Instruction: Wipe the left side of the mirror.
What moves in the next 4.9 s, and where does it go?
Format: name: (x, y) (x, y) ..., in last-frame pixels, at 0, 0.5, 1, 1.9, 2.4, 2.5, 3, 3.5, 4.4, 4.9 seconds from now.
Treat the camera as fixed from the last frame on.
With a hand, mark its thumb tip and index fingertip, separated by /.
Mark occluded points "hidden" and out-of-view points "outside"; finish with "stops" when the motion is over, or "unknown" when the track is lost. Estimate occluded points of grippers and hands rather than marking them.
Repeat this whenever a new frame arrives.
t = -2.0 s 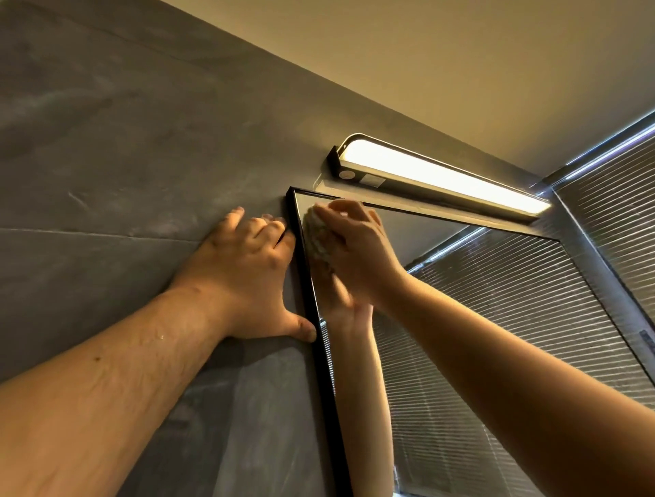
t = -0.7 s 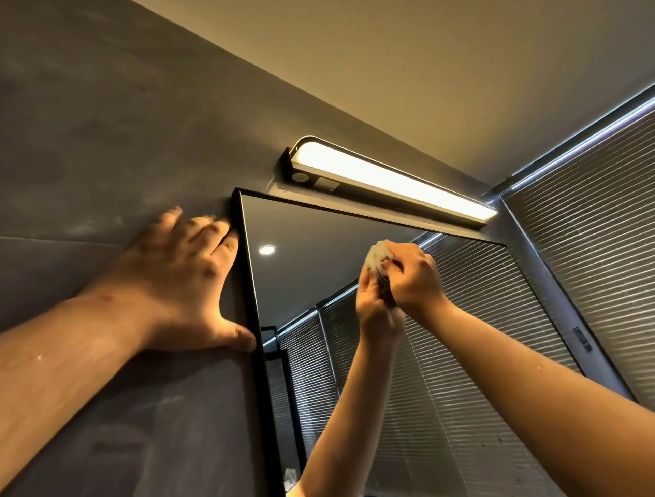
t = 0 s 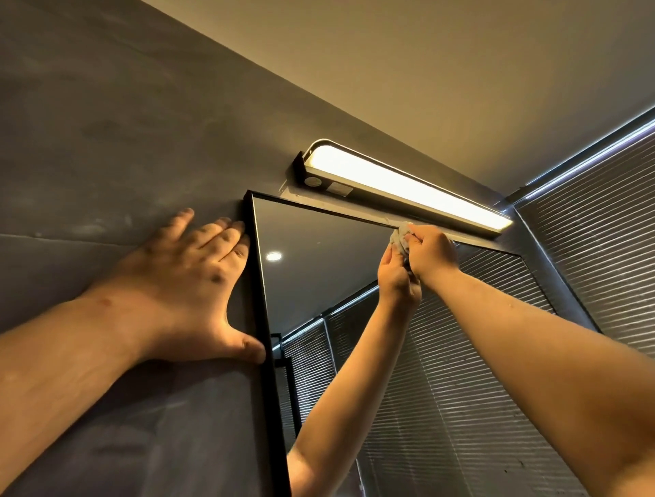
crumpled gray cloth: (403, 243) (436, 248) (447, 251) (447, 253) (458, 310) (459, 317) (449, 293) (442, 281) (464, 292) (404, 266)
right hand: (408, 231)/(403, 235) (439, 240)/(438, 243) (453, 241)/(468, 252) (451, 253)/(450, 245) (465, 320)/(451, 295) (467, 324)/(453, 300) (452, 295)/(449, 288) (446, 274)/(445, 274) (467, 287)/(470, 283) (407, 270)/(405, 270)

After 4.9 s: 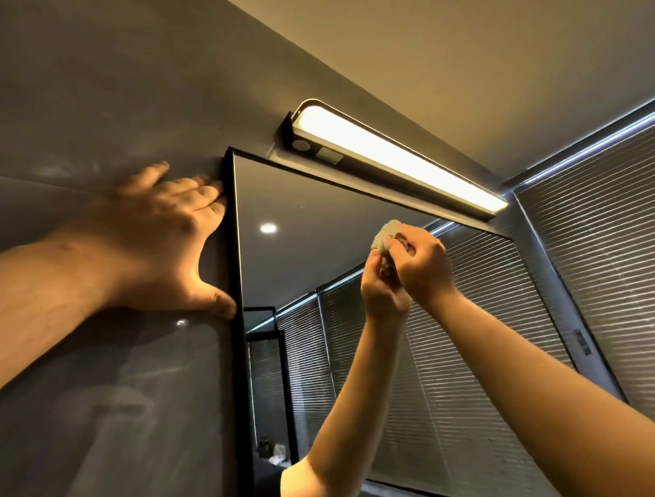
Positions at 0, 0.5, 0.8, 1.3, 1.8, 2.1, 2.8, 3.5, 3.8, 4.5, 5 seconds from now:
crumpled gray cloth: (390, 238) (430, 253) (439, 262) (369, 251) (403, 251) (409, 250) (364, 292) (384, 236) (354, 275) (451, 303) (386, 317)
right hand: (392, 241)/(391, 243) (428, 250)/(431, 251) (440, 262)/(439, 260) (372, 260)/(364, 239) (408, 255)/(406, 250) (413, 260)/(412, 236) (365, 294)/(361, 281) (385, 223)/(375, 226) (355, 267)/(341, 267) (454, 288)/(453, 294) (388, 316)/(387, 305)

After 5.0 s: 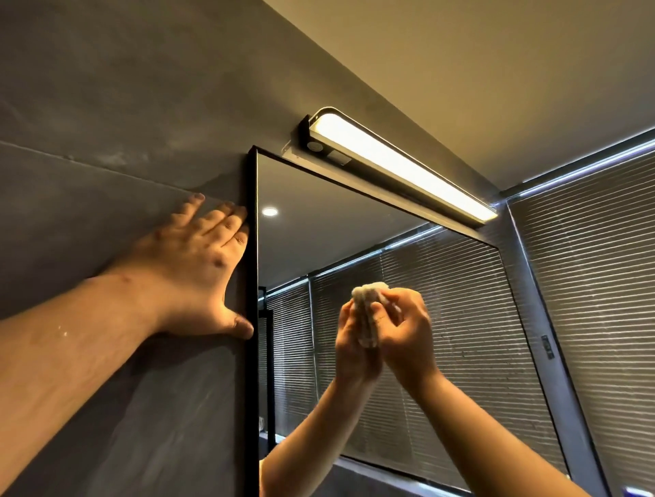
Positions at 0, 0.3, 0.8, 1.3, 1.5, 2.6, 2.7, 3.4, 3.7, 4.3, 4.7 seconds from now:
crumpled gray cloth: (374, 306) (353, 301) (318, 277) (408, 323) (385, 332) (433, 331) (422, 334) (422, 351) (439, 362) (384, 375) (411, 325)
right hand: (375, 306)/(376, 297) (357, 299)/(357, 289) (318, 273)/(318, 263) (410, 320)/(412, 315) (388, 332)/(387, 323) (433, 331)/(434, 324) (422, 334)/(422, 326) (422, 355)/(422, 345) (439, 361)/(441, 356) (388, 386)/(384, 370) (411, 326)/(412, 322)

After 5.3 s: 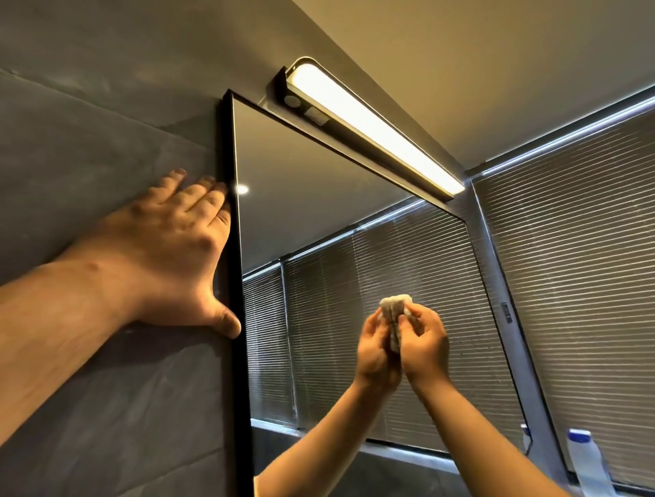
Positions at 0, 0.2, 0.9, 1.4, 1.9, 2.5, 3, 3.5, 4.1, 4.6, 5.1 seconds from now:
crumpled gray cloth: (400, 314) (377, 336) (420, 325) (396, 339) (417, 339) (419, 311) (415, 315) (366, 306) (350, 307) (354, 368) (426, 351)
left hand: (387, 316)/(397, 305) (366, 343)/(374, 325) (409, 321)/(409, 320) (383, 340)/(388, 331) (402, 331)/(403, 323) (408, 310)/(412, 306) (403, 313)/(413, 303) (356, 308)/(358, 293) (354, 316)/(358, 295) (261, 416)/(227, 256) (416, 371)/(414, 365)
right hand: (401, 320)/(402, 307) (380, 347)/(378, 330) (420, 325)/(422, 318) (398, 347)/(399, 332) (416, 340)/(420, 329) (423, 312)/(421, 307) (417, 314)/(418, 302) (371, 309)/(368, 294) (359, 315)/(353, 296) (355, 378)/(355, 359) (424, 346)/(425, 339)

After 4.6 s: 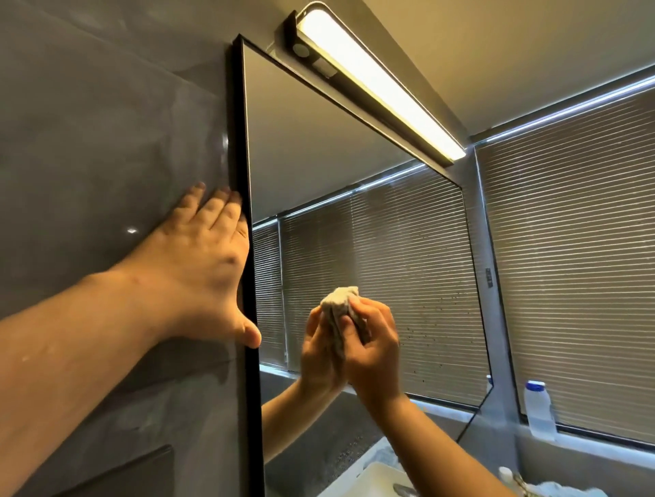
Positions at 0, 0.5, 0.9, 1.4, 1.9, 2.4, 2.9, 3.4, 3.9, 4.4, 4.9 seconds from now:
crumpled gray cloth: (345, 309) (409, 302) (391, 297) (396, 278) (356, 280) (390, 232) (366, 299) (381, 312) (429, 343) (388, 364) (410, 350)
left hand: (268, 335)/(238, 203) (399, 318)/(398, 313) (380, 300)/(393, 290) (384, 275)/(392, 269) (350, 286)/(355, 270) (373, 238)/(380, 230) (349, 301)/(375, 292) (376, 317)/(384, 307) (413, 345)/(422, 341) (378, 362)/(385, 356) (401, 349)/(412, 348)
right hand: (345, 318)/(346, 302) (408, 298)/(410, 292) (391, 299)/(394, 292) (394, 275)/(396, 271) (358, 287)/(358, 272) (387, 229)/(390, 224) (373, 297)/(369, 292) (381, 319)/(385, 304) (427, 344)/(431, 338) (386, 370)/(389, 360) (406, 350)/(409, 348)

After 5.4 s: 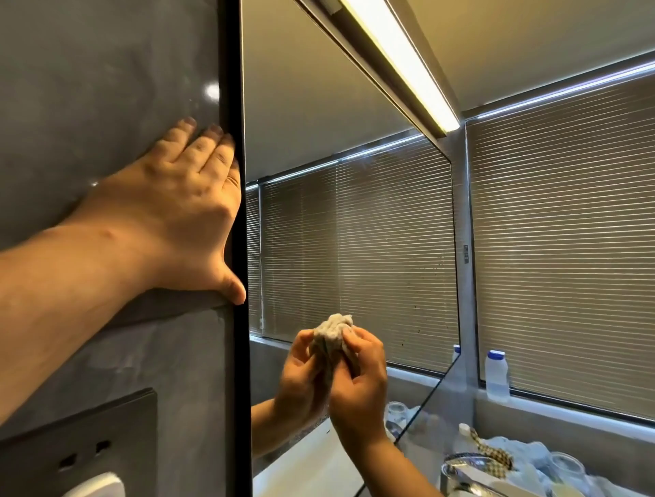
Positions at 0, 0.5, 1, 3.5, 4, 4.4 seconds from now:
crumpled gray cloth: (338, 337) (355, 297) (357, 356) (373, 384) (347, 383) (376, 374)
left hand: (331, 346)/(337, 331) (349, 299)/(355, 290) (342, 354)/(345, 340) (368, 375)/(379, 387) (237, 336)/(209, 208) (358, 397)/(356, 413)
right hand: (337, 351)/(340, 329) (352, 304)/(357, 290) (352, 360)/(362, 341) (376, 384)/(378, 374) (349, 384)/(349, 378) (377, 372)/(378, 381)

